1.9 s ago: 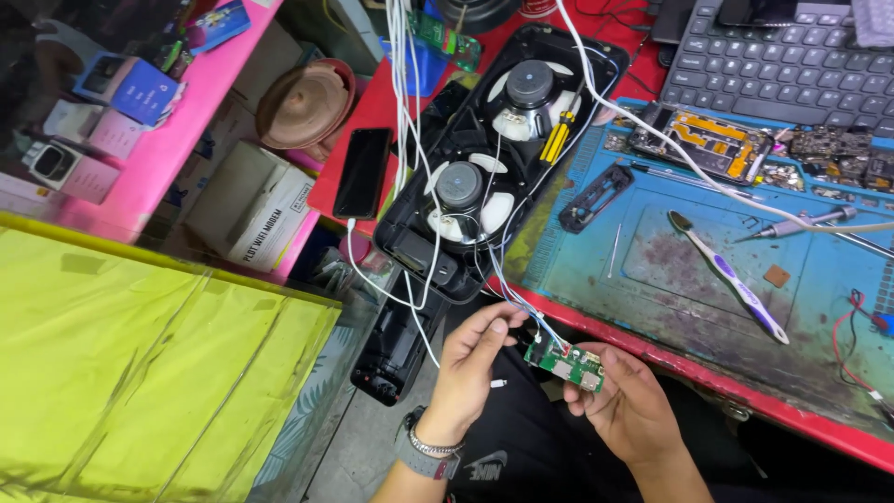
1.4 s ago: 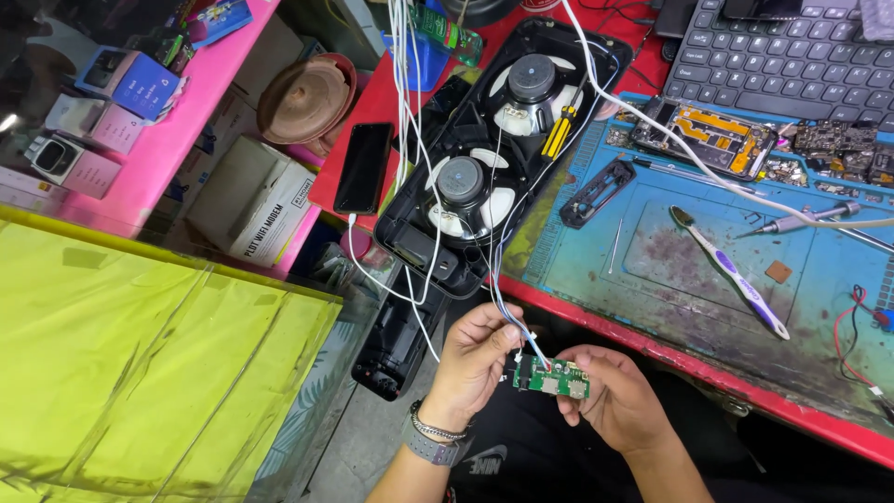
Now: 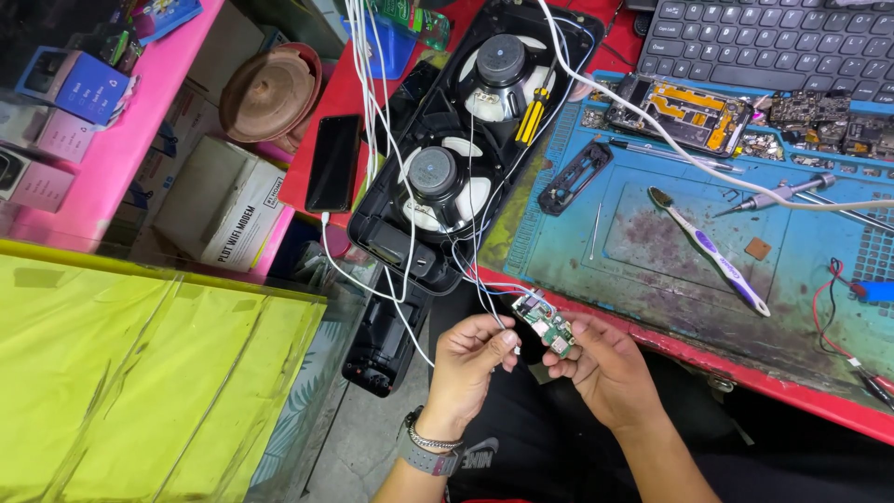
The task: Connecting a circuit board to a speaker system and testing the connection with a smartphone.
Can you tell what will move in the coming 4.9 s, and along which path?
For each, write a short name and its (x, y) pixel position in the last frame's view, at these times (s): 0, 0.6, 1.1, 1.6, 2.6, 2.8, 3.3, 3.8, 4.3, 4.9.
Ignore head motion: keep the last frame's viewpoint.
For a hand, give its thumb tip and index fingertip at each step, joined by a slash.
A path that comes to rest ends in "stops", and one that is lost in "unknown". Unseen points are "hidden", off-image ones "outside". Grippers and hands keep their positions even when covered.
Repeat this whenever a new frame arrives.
small green circuit board: (543, 323) (549, 316) (546, 323) (545, 320) (533, 352) (530, 352) (528, 355) (532, 344) (533, 339) (525, 329)
left hand: (512, 335)/(513, 323) (519, 338)/(512, 329) (531, 345)/(522, 336) (531, 348)/(521, 333) (521, 336)/(519, 334) (520, 338)/(518, 336) (520, 342)/(518, 338) (514, 344)/(517, 333) (513, 357)/(508, 341) (508, 348)/(519, 333)
right hand: (575, 325)/(554, 318) (570, 344)/(561, 318) (541, 366)/(554, 334) (545, 360)/(551, 335) (543, 343)/(533, 339) (539, 342)/(529, 340) (538, 343)/(526, 338) (549, 334)/(530, 332) (547, 341)/(539, 326) (528, 361)/(528, 331)

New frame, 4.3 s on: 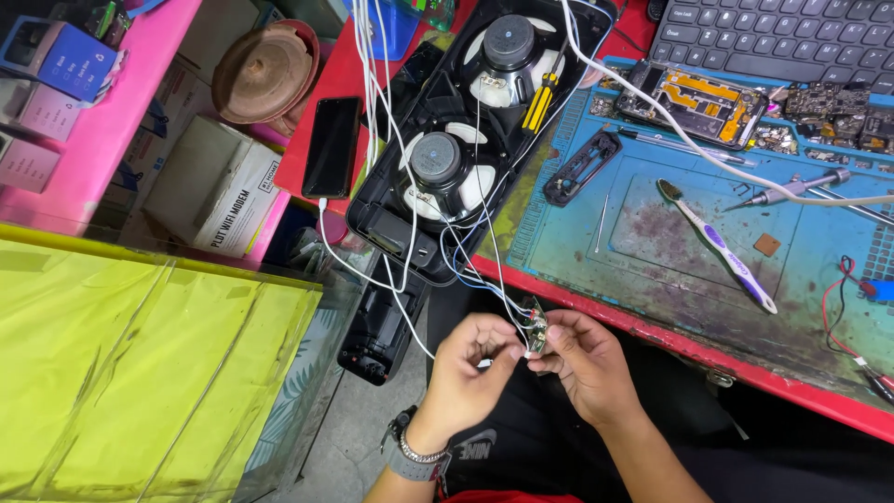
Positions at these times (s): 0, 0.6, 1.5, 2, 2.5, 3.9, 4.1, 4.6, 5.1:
small green circuit board: (536, 330) (530, 320) (533, 317) (534, 316) (536, 308) (531, 314) (527, 310) stops
thin speaker wires with white connector: (503, 293) (482, 293) (482, 289) (471, 285) (467, 287) (463, 281) (463, 281) (467, 282) (470, 286)
left hand: (518, 349)/(514, 333) (515, 340)/(527, 324) (514, 335)/(512, 318) (512, 336)/(522, 326) (511, 335)/(516, 328) (507, 339)/(524, 332) (512, 340)/(532, 324) (516, 334)/(536, 316) (521, 341)/(541, 314)
right hand: (551, 332)/(542, 318) (533, 353)/(534, 322) (535, 353)/(539, 323) (533, 353)/(539, 324) (538, 353)/(543, 319) stops

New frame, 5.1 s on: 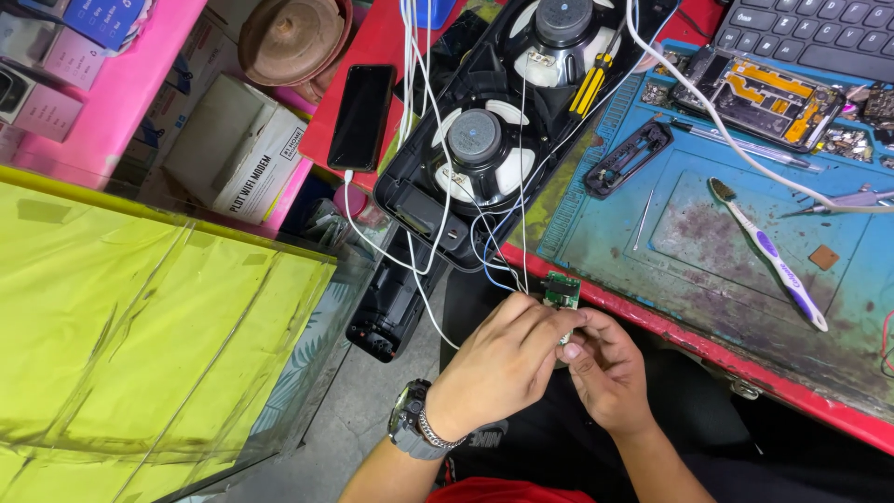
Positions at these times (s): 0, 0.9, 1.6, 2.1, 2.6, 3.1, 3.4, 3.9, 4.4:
small green circuit board: (562, 302) (572, 316) (571, 315) (576, 318) (591, 318) stops
thin speaker wires with white connector: (508, 278) (520, 278) (518, 280) (524, 282) stops
left hand: (559, 341)/(584, 315) (550, 340)/(571, 329) (548, 340)/(562, 332) (555, 336)/(562, 327) (559, 335)/(565, 331) (565, 346)/(568, 340) stops
right hand: (570, 351)/(572, 315) (566, 358)/(578, 328) (563, 359)/(575, 330) (559, 362)/(577, 333) (565, 360)/(585, 333) (571, 362)/(590, 336) stops

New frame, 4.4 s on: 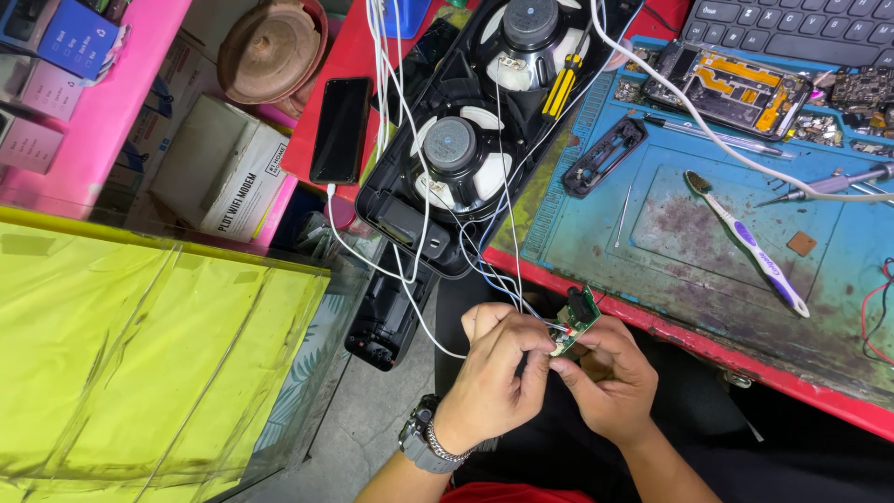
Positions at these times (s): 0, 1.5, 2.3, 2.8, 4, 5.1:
small green circuit board: (574, 321) (574, 311) (513, 327) (510, 327) (552, 316) (530, 288)
thin speaker wires with white connector: (507, 288) (522, 193) stops
left hand: (546, 344)/(548, 347) (536, 341)/(504, 319) (483, 324)/(490, 314) (479, 336)/(483, 313) (542, 283)/(545, 296) (493, 295)/(499, 271)
right hand: (557, 365)/(578, 337) (558, 352)/(579, 332) (542, 335)/(524, 317) (550, 330)/(515, 320) (537, 348)/(578, 278) (558, 331)/(562, 290)

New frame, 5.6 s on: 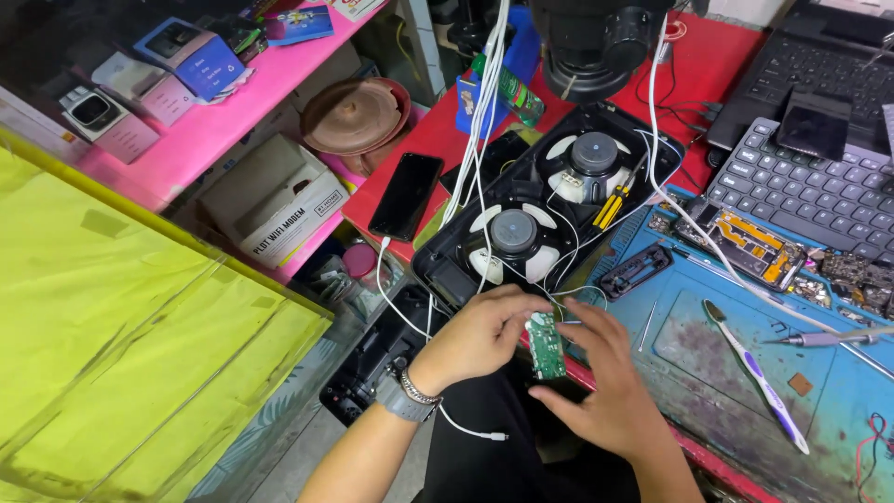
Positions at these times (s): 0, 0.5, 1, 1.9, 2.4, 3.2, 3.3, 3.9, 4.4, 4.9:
small green circuit board: (545, 345) (570, 340) (572, 345) (570, 352) (571, 352) (477, 175) (449, 232) (457, 281) (430, 278) (440, 274)
white USB charging cable: (450, 418) (439, 391) (445, 382) (473, 361) (447, 344) (399, 357) (399, 360) (463, 346) stops
thin speaker wires with white connector: (559, 288) (559, 288) (559, 288) (559, 288) (559, 288) (559, 288) (559, 288) (559, 288) (559, 288) (509, 268)
left hand: (522, 315)/(553, 307) (524, 460)/(525, 430) (495, 418)/(500, 412) (541, 343)/(545, 332) (488, 330)/(486, 312) (393, 268)/(391, 270) (401, 277)/(382, 246) (468, 320)/(436, 262) (445, 300)/(416, 257) (456, 294)/(435, 258)
right hand: (532, 394)/(555, 326) (546, 371)/(577, 307) (550, 373)/(572, 313) (553, 382)/(567, 319) (554, 382)/(569, 315) (477, 223)/(458, 128) (461, 268)/(420, 198) (466, 315)/(439, 257) (471, 313)/(458, 249) (522, 260)/(510, 247)

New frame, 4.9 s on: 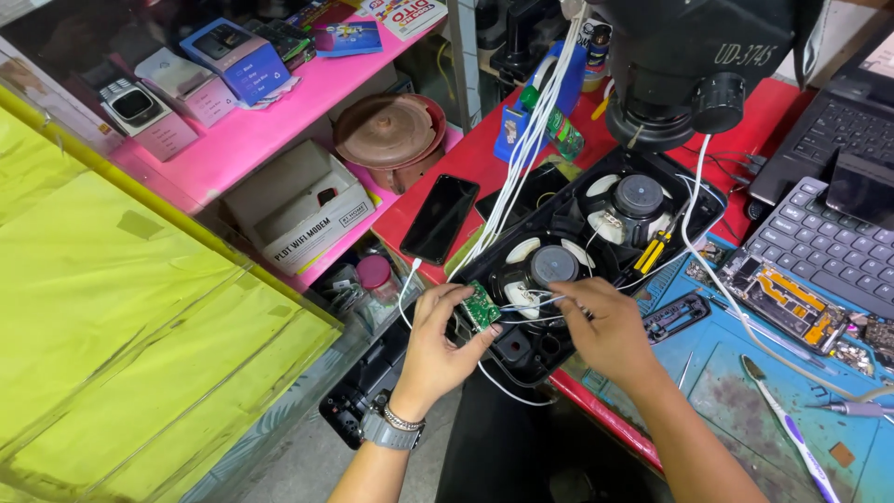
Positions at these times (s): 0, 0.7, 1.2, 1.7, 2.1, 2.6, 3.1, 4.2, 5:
small green circuit board: (479, 307) (471, 310) (491, 326) (484, 315) (482, 316) (500, 348) (598, 461) (639, 452) (650, 472)
white USB charging cable: (503, 388) (503, 388) (503, 388) (503, 388) (503, 388) (503, 388) (503, 388) (485, 379) (575, 451)
thin speaker wires with white connector: (538, 302) (512, 311) (518, 302) (505, 318) (500, 329) (527, 335) (603, 373) stops
left hand: (495, 330)/(475, 291) (483, 328)/(465, 316) (516, 352)/(485, 334) (503, 345)/(478, 301) (492, 347)/(463, 305) (530, 378)/(503, 324) outside/(634, 432) (527, 423)/(529, 423) outside/(636, 489)
right hand: (563, 300)/(550, 285) (526, 350)/(526, 314) (541, 317)/(534, 303) (508, 339)/(501, 336) (506, 365)/(493, 355) (552, 351)/(547, 335) (590, 492)/(608, 422) (615, 478)/(652, 410) outside/(671, 429)

